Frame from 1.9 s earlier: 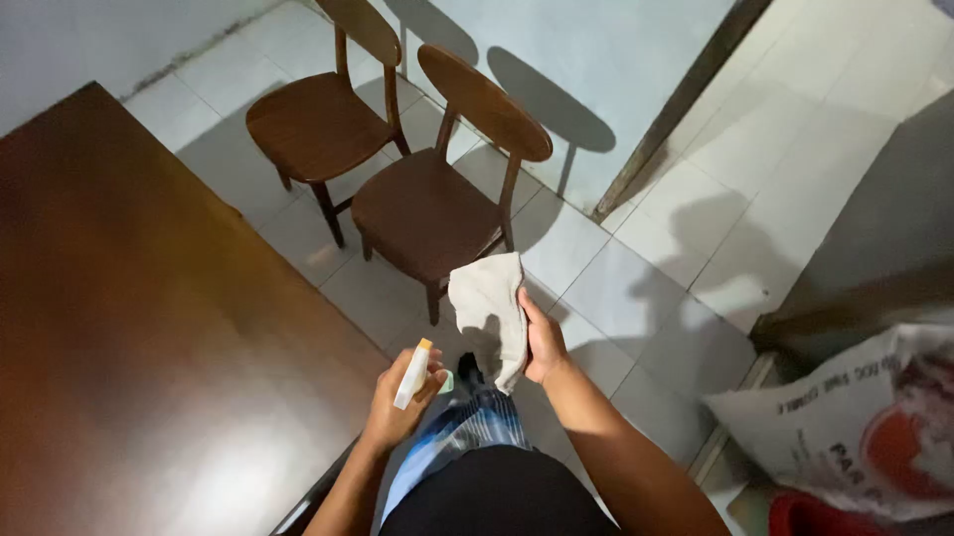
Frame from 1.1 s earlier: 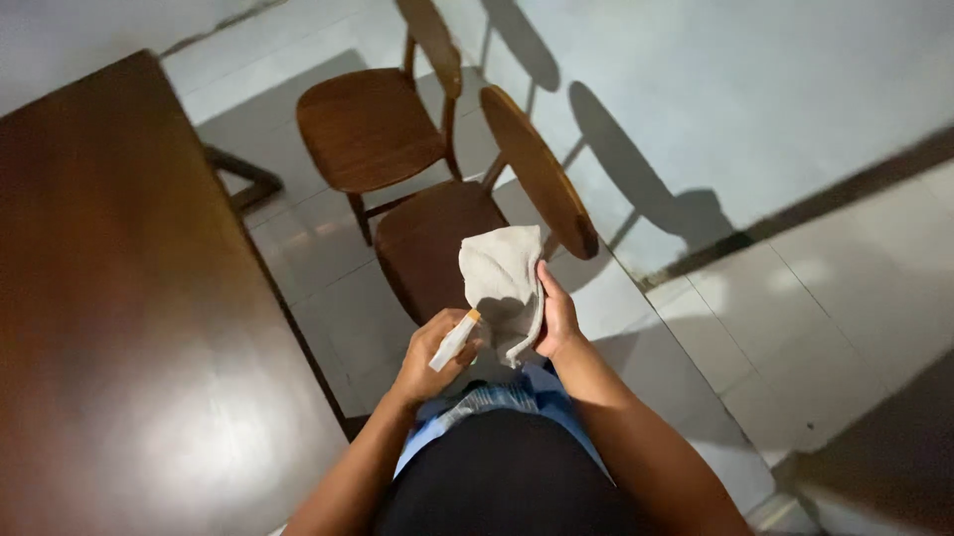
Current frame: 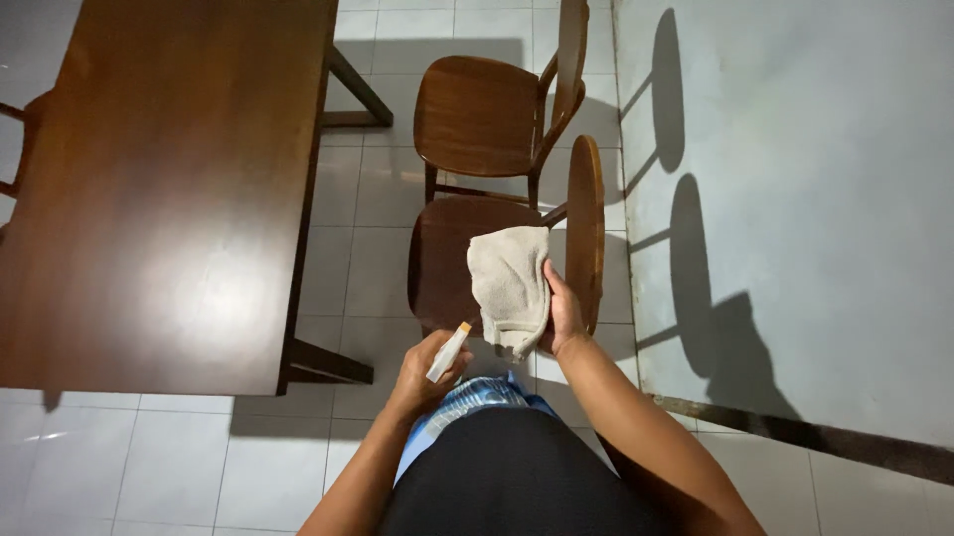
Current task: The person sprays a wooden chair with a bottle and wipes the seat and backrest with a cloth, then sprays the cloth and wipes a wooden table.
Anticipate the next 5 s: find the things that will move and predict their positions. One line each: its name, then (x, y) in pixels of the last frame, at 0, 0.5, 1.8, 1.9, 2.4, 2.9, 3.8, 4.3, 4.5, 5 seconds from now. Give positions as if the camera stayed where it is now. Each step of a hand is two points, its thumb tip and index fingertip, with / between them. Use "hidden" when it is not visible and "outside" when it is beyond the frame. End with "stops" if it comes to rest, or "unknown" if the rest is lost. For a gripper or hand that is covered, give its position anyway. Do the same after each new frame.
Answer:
spray bottle with white head and orange nozzle: (449, 354) (450, 352) (450, 400) (459, 408) (465, 398) (476, 372) (482, 351) (485, 342) (481, 338) (458, 342)
beige cleaning cloth: (510, 286) (507, 283) (529, 335) (542, 347) (589, 355) (545, 330) (533, 347) stops
left hand: (469, 355)/(462, 349) (473, 355)/(466, 342) (473, 402)/(464, 397) (484, 413)/(476, 406) (488, 402)/(484, 383) (495, 374)/(489, 356) (495, 350)/(492, 337) (495, 344)/(491, 330) (491, 345)/(489, 335) (479, 346)/(466, 330)
right hand: (548, 260)/(512, 260) (545, 254)/(508, 256) (568, 310)/(531, 306) (582, 325)/(545, 317) (619, 344)/(599, 340) (547, 340)/(554, 327) (516, 356)/(528, 328) (512, 356)/(532, 327) (513, 355)/(531, 326) (521, 341)/(531, 320)

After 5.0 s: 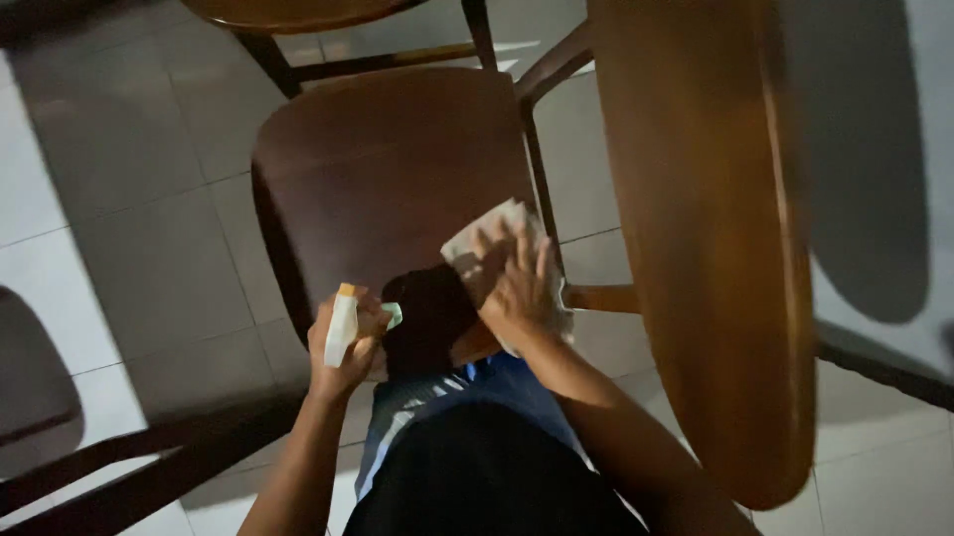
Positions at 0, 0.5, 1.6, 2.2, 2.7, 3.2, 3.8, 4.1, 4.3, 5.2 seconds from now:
spray bottle with white head and orange nozzle: (350, 320) (341, 321) (334, 324) (347, 324) (349, 327) (345, 327) (341, 324) (341, 322) (345, 317) (312, 340)
beige cleaning cloth: (504, 268) (508, 294) (486, 301) (482, 304) (461, 266) (472, 200) (463, 233) (525, 283) (490, 232) (470, 304)
left hand: (390, 315)/(362, 291) (379, 312)/(353, 298) (360, 337)/(345, 290) (375, 319)/(360, 294) (373, 308)/(365, 299) (375, 324)/(362, 297) (369, 313)/(353, 290) (371, 316)/(354, 288) (374, 305)/(353, 288) (335, 325)/(317, 308)
right hand: (470, 272)/(479, 228) (474, 311)/(485, 271) (459, 335)/(477, 334) (445, 304)/(458, 273) (422, 274)/(423, 230) (434, 219)/(448, 163) (419, 249)/(431, 200) (479, 303)/(487, 279) (441, 237)/(464, 188) (443, 337)/(436, 301)

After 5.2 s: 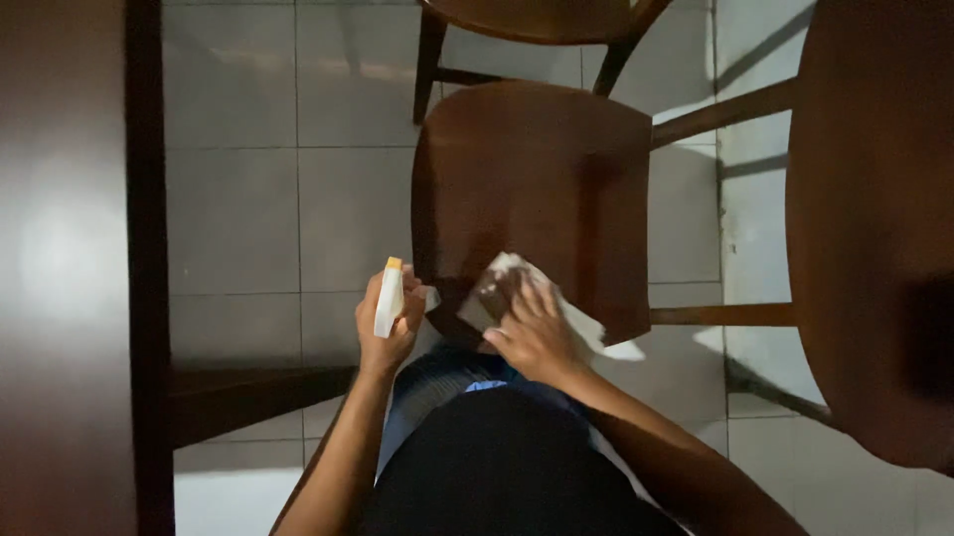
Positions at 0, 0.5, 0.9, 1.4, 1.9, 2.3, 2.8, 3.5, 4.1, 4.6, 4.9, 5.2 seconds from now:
spray bottle with white head and orange nozzle: (394, 298) (378, 311) (377, 315) (370, 317) (360, 320) (401, 301) (422, 307) (448, 289) (466, 286) (469, 264) stops
beige cleaning cloth: (526, 305) (498, 277) (549, 218) (549, 281) (519, 302) (549, 266) (541, 193) (516, 175) (507, 150) (553, 161) (491, 189) (530, 129)
left hand: (419, 289)/(405, 269) (406, 300)/(389, 283) (405, 305)/(387, 286) (397, 307)/(380, 290) (387, 307)/(369, 291) (429, 287)/(413, 270) (450, 292)/(438, 276) (474, 278)/(464, 260) (487, 282)/(469, 273) (488, 256)/(470, 252) (487, 256)/(470, 253) (492, 263)/(477, 253)
right hand: (494, 331)/(495, 296) (463, 294)/(455, 257) (503, 220)/(516, 175) (512, 311)/(502, 267) (495, 364)/(499, 330) (566, 250)/(565, 211) (498, 202)/(509, 159) (478, 192)/(486, 144) (466, 166)/(476, 118) (510, 171)/(522, 121) (456, 225)/(448, 181) (485, 135)/(503, 86)

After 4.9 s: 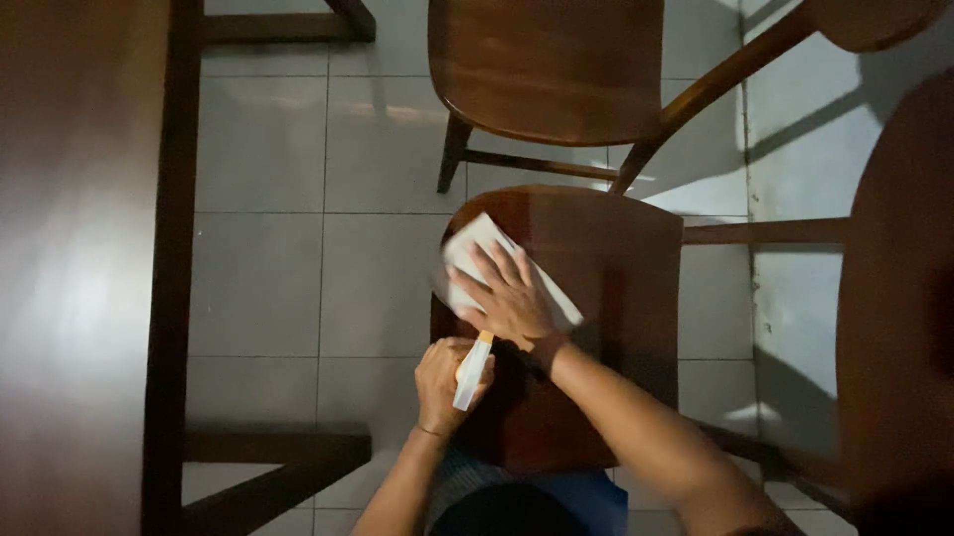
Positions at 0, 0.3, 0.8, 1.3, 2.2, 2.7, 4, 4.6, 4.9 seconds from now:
spray bottle with white head and orange nozzle: (473, 371) (474, 368) (454, 360) (463, 386) (536, 450) (458, 426) (414, 429) (420, 434) (429, 438)
beige cleaning cloth: (499, 278) (540, 222) (594, 325) (551, 367) (644, 364) (628, 337) (572, 327) (559, 414) (505, 389)
left hand: (492, 355)/(475, 352) (497, 361)/(482, 350) (479, 350)/(467, 350) (492, 384)/(471, 344) (563, 463)/(548, 443) (493, 418)/(486, 402) (448, 412)/(437, 400) (457, 415)/(443, 401) (465, 422)/(455, 409)
right hand: (464, 312)/(458, 270) (496, 225)/(516, 181) (569, 334)/(571, 293) (552, 377)/(557, 337) (701, 358)/(661, 329) (597, 344)/(615, 306) (531, 341)/(540, 299) (524, 459)/(509, 421) (460, 417)/(446, 385)

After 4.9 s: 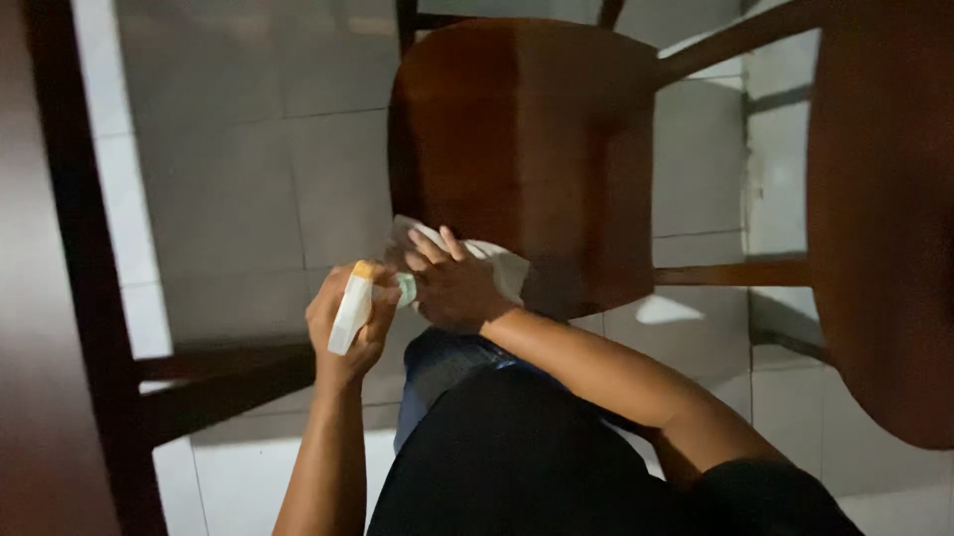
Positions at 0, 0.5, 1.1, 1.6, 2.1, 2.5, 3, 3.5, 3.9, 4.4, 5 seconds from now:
spray bottle with white head and orange nozzle: (356, 305) (364, 290) (410, 263) (421, 256) (420, 250) (421, 249) (421, 245) (416, 241) (420, 243) (416, 247) (410, 260)
beige cleaning cloth: (456, 268) (484, 273) (567, 233) (603, 174) (541, 117) (537, 165) (604, 145) (549, 114) (542, 187) (449, 147) (427, 129)
left hand: (395, 286)/(381, 274) (400, 274)/(388, 261) (436, 254)/(435, 239) (450, 247)/(435, 227) (447, 237)/(432, 222) (449, 239)/(434, 221) (448, 234)/(432, 217) (444, 230)/(429, 214) (446, 237)/(431, 215) (444, 234)/(431, 216) (435, 255)/(425, 233)
right hand: (413, 302)/(392, 269) (436, 286)/(436, 263) (530, 226)/(546, 187) (572, 151)/(600, 109) (498, 111)/(507, 62) (496, 159)/(512, 114) (571, 125)/(602, 79) (505, 99)/(531, 55) (509, 198)/(510, 155) (414, 182)/(398, 133) (385, 161)/(366, 109)

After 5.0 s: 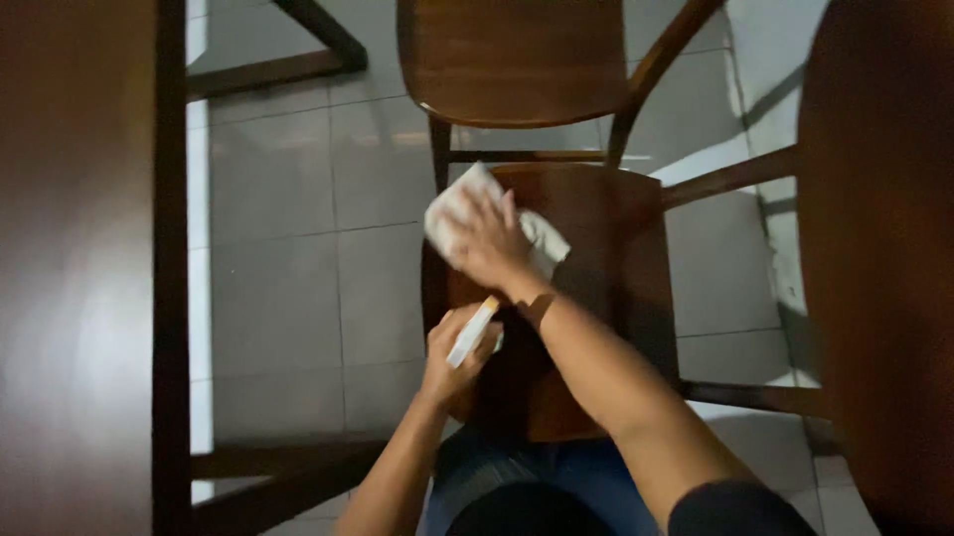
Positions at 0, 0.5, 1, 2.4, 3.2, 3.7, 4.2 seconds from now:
spray bottle with white head and orange nozzle: (474, 333) (418, 398) (421, 399) (430, 393) (417, 403) (407, 408) (427, 400)
beige cleaning cloth: (487, 225) (568, 228) (584, 314) (614, 315) (586, 282) (552, 363) (503, 325)
left hand: (495, 330)/(487, 310) (443, 381)/(440, 371) (449, 384)/(444, 370) (452, 384)/(442, 366) (441, 387)/(430, 372) (431, 389)/(422, 376) (452, 385)/(443, 369)
right hand: (451, 251)/(439, 210) (524, 228)/(546, 190) (559, 331)/(545, 287) (576, 314)/(582, 279) (544, 287)/(557, 250) (522, 396)/(520, 370) (459, 360)/(460, 309)

